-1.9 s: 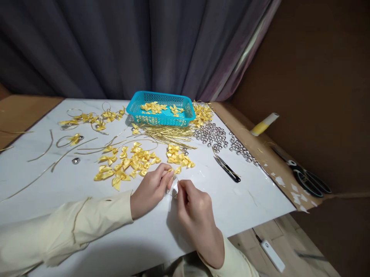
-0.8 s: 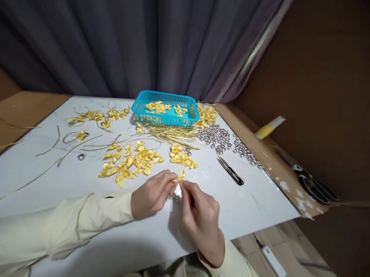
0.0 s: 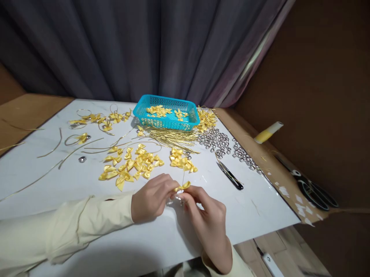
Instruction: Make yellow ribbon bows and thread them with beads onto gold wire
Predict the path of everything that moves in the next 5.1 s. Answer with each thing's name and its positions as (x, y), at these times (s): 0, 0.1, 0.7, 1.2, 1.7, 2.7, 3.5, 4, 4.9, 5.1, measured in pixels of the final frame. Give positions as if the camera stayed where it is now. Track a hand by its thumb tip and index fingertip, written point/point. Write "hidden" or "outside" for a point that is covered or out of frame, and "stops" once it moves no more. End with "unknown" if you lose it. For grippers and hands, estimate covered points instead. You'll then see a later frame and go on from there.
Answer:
yellow ribbon bow threaded with a silver bead: (183, 187) (188, 193) (190, 213) (194, 250) (191, 201) (187, 176) (190, 190) (192, 186) (195, 177) (194, 175)
left hand: (173, 189)/(181, 192) (175, 196)/(183, 196) (178, 212)/(189, 214) (183, 241)/(191, 246) (185, 198)/(185, 205) (185, 174)/(182, 179) (189, 185)/(178, 192) (189, 178)/(182, 188) (188, 176)/(189, 181) (188, 178)/(190, 179)
right hand: (185, 193)/(184, 195) (185, 194)/(194, 184) (188, 198)/(192, 178) (196, 185)/(204, 174) (212, 166)/(212, 169) (224, 172)/(218, 162) (250, 164)/(247, 159) (222, 182)/(221, 177) (182, 192)/(176, 202) (188, 185)/(184, 200)

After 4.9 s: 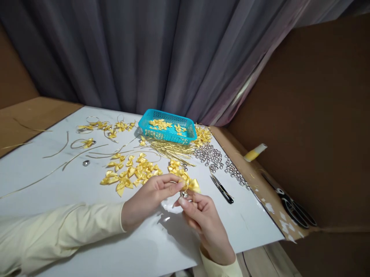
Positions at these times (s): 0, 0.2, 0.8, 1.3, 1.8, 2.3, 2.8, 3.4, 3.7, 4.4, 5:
yellow ribbon bow threaded with a silver bead: (191, 185) (191, 184) (184, 181) (182, 189) (188, 189) (184, 182) (188, 184) (186, 183) (189, 196) (188, 187) (185, 185)
left hand: (186, 184)/(186, 189) (186, 186)/(187, 188) (182, 183)/(183, 191) (183, 183)/(183, 188) (185, 191)/(184, 196) (184, 180)/(184, 188) (186, 181)/(186, 187) (184, 182)/(183, 188) (186, 191)/(183, 197) (186, 182)/(185, 191) (185, 180)/(182, 190)
right hand: (180, 198)/(174, 208) (186, 192)/(181, 206) (183, 201)/(190, 196) (179, 193)/(175, 206) (184, 196)/(194, 215) (188, 197)/(183, 200) (194, 196)/(194, 205) (196, 197)/(194, 204) (181, 202)/(184, 209) (201, 187)/(191, 188) (205, 201)/(197, 196)

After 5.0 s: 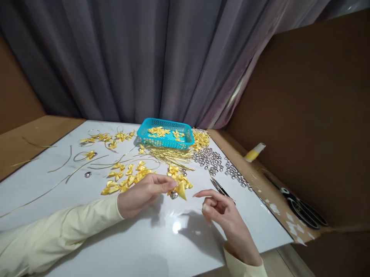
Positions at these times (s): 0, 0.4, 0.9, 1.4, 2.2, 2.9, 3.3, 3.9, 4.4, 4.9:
yellow ribbon bow threaded with a silver bead: (180, 189) (183, 197) (169, 197) (163, 204) (163, 195) stops
gold wire piece: hidden hidden hidden hidden (183, 166) (183, 158) (153, 230) (149, 247) (154, 234) (166, 223)
left hand: (180, 184)/(179, 194) (178, 190)/(177, 199) (170, 190)/(173, 208) (160, 196)/(164, 205) (155, 246)/(176, 241) (161, 213)/(175, 200) (154, 216)/(163, 218) (149, 235)/(152, 240) (151, 206)/(157, 216) (155, 207)/(163, 208)
right hand: (201, 204)/(195, 200) (182, 202)/(183, 215) (181, 208)/(180, 206) (202, 187)/(201, 190) (191, 165)/(183, 163) (189, 164)/(181, 165) unknown

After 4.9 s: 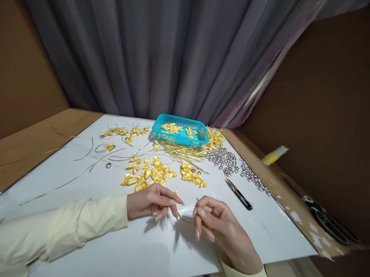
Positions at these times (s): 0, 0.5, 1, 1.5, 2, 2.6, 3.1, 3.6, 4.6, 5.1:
gold wire piece: (186, 220) (180, 216) (181, 217) (184, 218) (185, 220) (184, 220) (177, 233) (180, 239) (178, 231) (182, 237)
left hand: (174, 204)/(181, 205) (172, 199)/(180, 193) (179, 207)/(182, 207) (180, 190)/(175, 191) (180, 208)/(187, 204) (179, 202)/(182, 203) (174, 221)/(171, 223) (178, 242)/(175, 236) (177, 226)/(173, 228) (181, 236)/(177, 239)
right hand: (198, 209)/(196, 215) (190, 206)/(188, 215) (192, 210)/(189, 218) (192, 211)/(189, 219) (195, 211)/(192, 218) (193, 214)/(190, 222) (188, 231)/(184, 240) (184, 242)/(183, 253) (186, 232)/(184, 244) (185, 238)/(186, 249)

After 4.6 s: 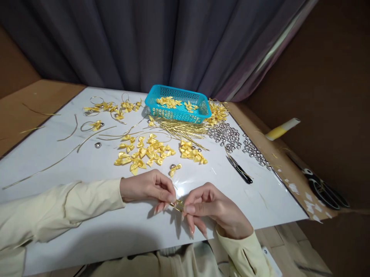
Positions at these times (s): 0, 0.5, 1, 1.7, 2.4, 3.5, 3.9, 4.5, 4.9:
yellow ribbon bow threaded with a silver bead: (175, 168) (175, 168) (175, 168) (175, 168) (175, 168) (175, 168) (175, 168) (190, 173) (184, 173)
gold wire piece: (177, 207) (182, 212) (180, 208) (179, 198) (178, 205) (177, 189) (183, 181) (199, 181) (203, 193)
left hand: (176, 203)/(172, 204) (181, 211)/(177, 213) (181, 211)/(174, 214) (177, 198)/(180, 205) (175, 204)/(173, 214) (175, 186)/(178, 194) (186, 162)/(179, 164) (193, 165)/(187, 170) (188, 163)/(182, 168)
right hand: (186, 208)/(184, 218) (184, 214)/(186, 223) (184, 208)/(181, 213) (187, 202)/(177, 209) (186, 207)/(177, 212) (186, 191)/(174, 195) (194, 185)/(183, 188) (202, 188)/(197, 195) (206, 197)/(203, 208)

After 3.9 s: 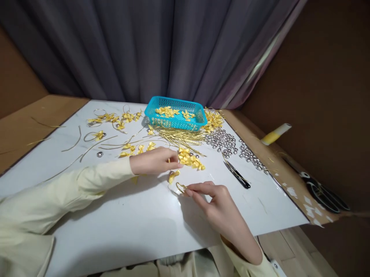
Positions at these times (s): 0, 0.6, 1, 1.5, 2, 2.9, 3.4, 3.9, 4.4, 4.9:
yellow ribbon bow threaded with a silver bead: (173, 176) (186, 179) (180, 179) (183, 187) (189, 182) (184, 206) (192, 199) (188, 202) (190, 205) (191, 194)
gold wire piece: (181, 188) (196, 187) (199, 199) (190, 191) (196, 183) (210, 181) (204, 205) (204, 212) (197, 207) (196, 200)
left hand: (184, 168)/(177, 171) (190, 171)/(184, 176) (185, 170)/(180, 175) (186, 180)/(189, 187) (189, 177)/(186, 171) (196, 211)/(176, 213) (191, 204)/(187, 203) (193, 199)/(187, 202) (200, 189)/(185, 208) (192, 199)/(190, 189)
right hand: (191, 191)/(181, 195) (199, 194)/(194, 201) (202, 203)/(200, 213) (190, 191)/(184, 197) (197, 183)/(190, 188) (216, 185)/(210, 193) (206, 211)/(204, 225) (221, 220)/(209, 235) (211, 207)/(196, 213) (203, 195)/(198, 205)

